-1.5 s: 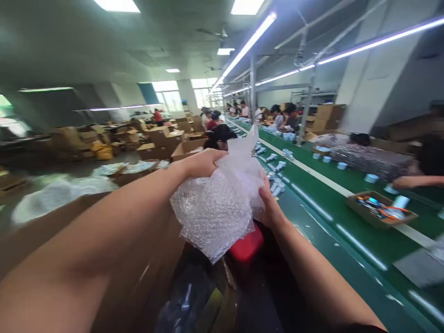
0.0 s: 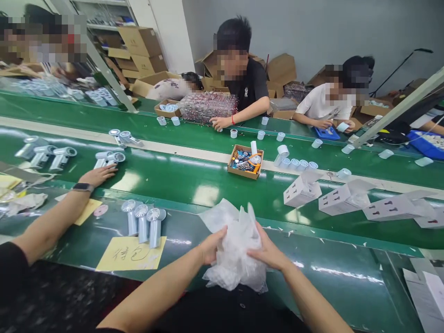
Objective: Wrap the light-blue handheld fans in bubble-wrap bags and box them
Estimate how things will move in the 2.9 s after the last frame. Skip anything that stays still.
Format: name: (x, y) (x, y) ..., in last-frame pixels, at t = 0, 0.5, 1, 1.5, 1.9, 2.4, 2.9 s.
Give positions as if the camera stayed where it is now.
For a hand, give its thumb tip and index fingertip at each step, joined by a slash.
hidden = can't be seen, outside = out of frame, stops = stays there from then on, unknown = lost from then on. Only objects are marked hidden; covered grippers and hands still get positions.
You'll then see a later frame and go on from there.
light-blue handheld fan: (155, 225) (156, 221) (203, 212) (254, 227) (254, 234) (254, 247) (278, 266)
bubble-wrap bag: hidden hidden hidden (225, 207) (226, 205) (249, 216) (259, 214)
left hand: (233, 234)/(241, 237) (167, 226)/(168, 229) (204, 221)/(204, 233) (205, 209)/(213, 211) (209, 205)/(215, 206) (245, 224)/(243, 229) (248, 241)/(256, 243)
right hand: (249, 251)/(254, 221) (231, 250)/(234, 230) (240, 213)/(238, 217) (256, 221)/(256, 217) unknown

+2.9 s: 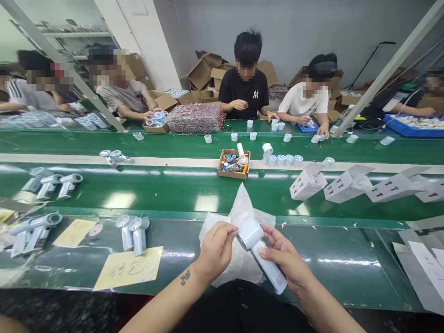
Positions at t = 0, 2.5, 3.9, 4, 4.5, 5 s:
light-blue handheld fan: (261, 253) (296, 290) hidden hidden (317, 248) (317, 248)
light-blue handheld fan: (139, 234) hidden (314, 241) (315, 245) (307, 259) (314, 278)
bubble-wrap bag: (242, 208) (298, 288) hidden hidden (317, 250) (317, 250)
bubble-wrap bag: hidden (259, 212) (263, 211) (262, 214) (285, 219) (283, 227)
right hand: (259, 251)/(258, 227) (298, 310)/(292, 294) (315, 233)/(308, 235) (315, 236)/(309, 237) (305, 245)/(298, 242) (314, 255)/(309, 253)

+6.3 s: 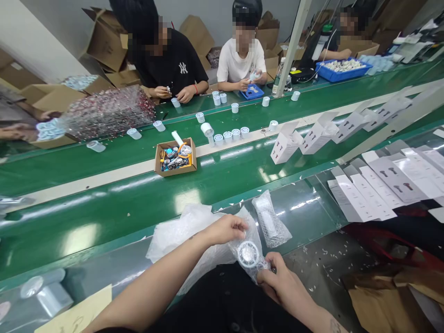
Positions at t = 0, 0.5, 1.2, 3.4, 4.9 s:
light-blue handheld fan: (250, 256) (254, 268) (255, 262) (229, 257) (254, 223)
bubble-wrap bag: (248, 247) (252, 259) (253, 256) (223, 255) (250, 223)
left hand: (245, 237)/(249, 233) (248, 262)/(249, 253) (247, 256)/(248, 247) (156, 288)/(151, 260) (234, 242)/(235, 235)
right hand: (269, 284)/(259, 282) (270, 292)/(273, 290) (267, 281)/(261, 252) (234, 239)/(237, 242) (252, 222)/(253, 210)

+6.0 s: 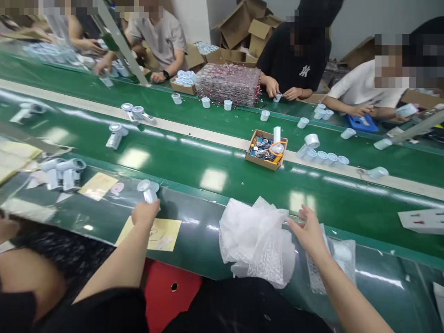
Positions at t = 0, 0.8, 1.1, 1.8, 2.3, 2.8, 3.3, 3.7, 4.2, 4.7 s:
light-blue handheld fan: (149, 192) (354, 303) (328, 311) (332, 322) (331, 318) (330, 323) (355, 316) (345, 288) (366, 246) (425, 281)
bubble-wrap bag: hidden (275, 230) (288, 237) (324, 243) (307, 255) (298, 254) (361, 322) (371, 309) (387, 252) (442, 283)
white fan box: (420, 320) (420, 320) (420, 320) (420, 320) (420, 320) (420, 320) (420, 320) (420, 320) (425, 293) outside
left hand: (163, 197)/(160, 201) (273, 250)/(274, 257) (300, 272)/(290, 268) (311, 288)/(320, 294) (303, 269)/(311, 277) (309, 296)/(313, 303) (344, 299)/(341, 282) (364, 285)/(358, 286) (394, 231)/(361, 227) (443, 287)/(436, 288)
right hand: (285, 217)/(296, 208) (360, 290)/(341, 281) (345, 320)/(316, 284) (333, 306)/(316, 277) (343, 300)/(327, 285) (332, 289)/(326, 284) outside (428, 299)/(409, 287) (402, 288)/(406, 267) (398, 287)/(417, 280)

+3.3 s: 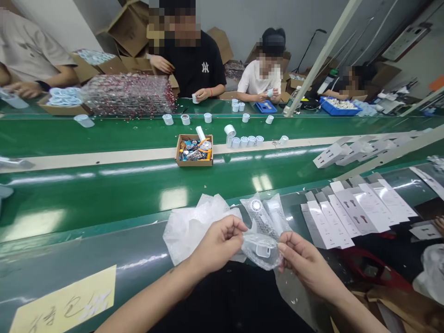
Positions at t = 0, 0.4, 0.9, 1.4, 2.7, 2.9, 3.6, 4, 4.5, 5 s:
light-blue handheld fan: (277, 216) (277, 216) hidden hidden (262, 214) (267, 214) (282, 184) (304, 186) (316, 202) (317, 167)
light-blue handheld fan: (259, 215) (259, 215) (259, 215) (259, 215) (259, 215) (259, 215) (259, 215) (259, 215) (259, 215) (254, 205)
light-blue handheld fan: (261, 249) (268, 232) (280, 194) (310, 199) (316, 148) hidden hidden hidden hidden hidden
bubble-wrap bag: (277, 215) (277, 215) hidden hidden (263, 214) (267, 214) (282, 183) (303, 183) (316, 199) (317, 167)
bubble-wrap bag: (260, 251) (274, 237) (279, 194) (309, 197) (316, 147) hidden hidden hidden hidden hidden
white fan box: (312, 225) (312, 225) (313, 206) (319, 201) (321, 145) (338, 144) stops
white fan box: (322, 225) (322, 225) (322, 225) (322, 225) (322, 225) (322, 225) (297, 194) (299, 196) (316, 204) (314, 165)
left hand: (244, 243)/(246, 232) (267, 224)/(266, 227) (276, 179)/(264, 185) (309, 198)/(308, 201) (272, 231)/(272, 225) (274, 236)/(279, 231) (284, 176)/(275, 168) (308, 181)/(300, 180) (318, 214)/(321, 201) (264, 223)/(270, 216)
right hand: (281, 242)/(280, 247) (295, 211)/(291, 209) (306, 211)/(305, 196) (301, 212)/(307, 201) (325, 154)/(326, 144) (314, 202)/(314, 189) (300, 204)/(305, 189) (296, 205)/(304, 192) (305, 211)/(312, 198) (317, 176)/(320, 162)

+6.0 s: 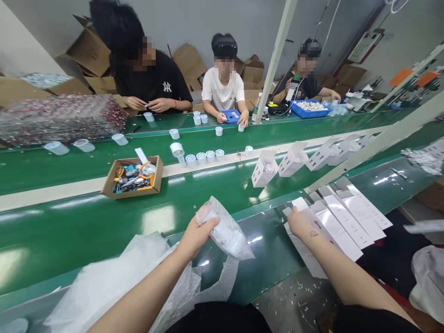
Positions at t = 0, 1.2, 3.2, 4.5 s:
light-blue handheld fan: (225, 231) (247, 218) hidden hidden
light-blue handheld fan: hidden outside hidden (239, 313)
bubble-wrap bag: (225, 230) (247, 217) hidden hidden
bubble-wrap bag: hidden (216, 300) (217, 286) (207, 266)
white fan box: (302, 242) (251, 226) (252, 172) (252, 172)
left hand: (219, 217)/(216, 213) (262, 241)/(257, 216) (198, 320)/(196, 320) (211, 269)/(205, 258)
right hand: (285, 221)/(284, 217) (240, 236)/(245, 210) unknown

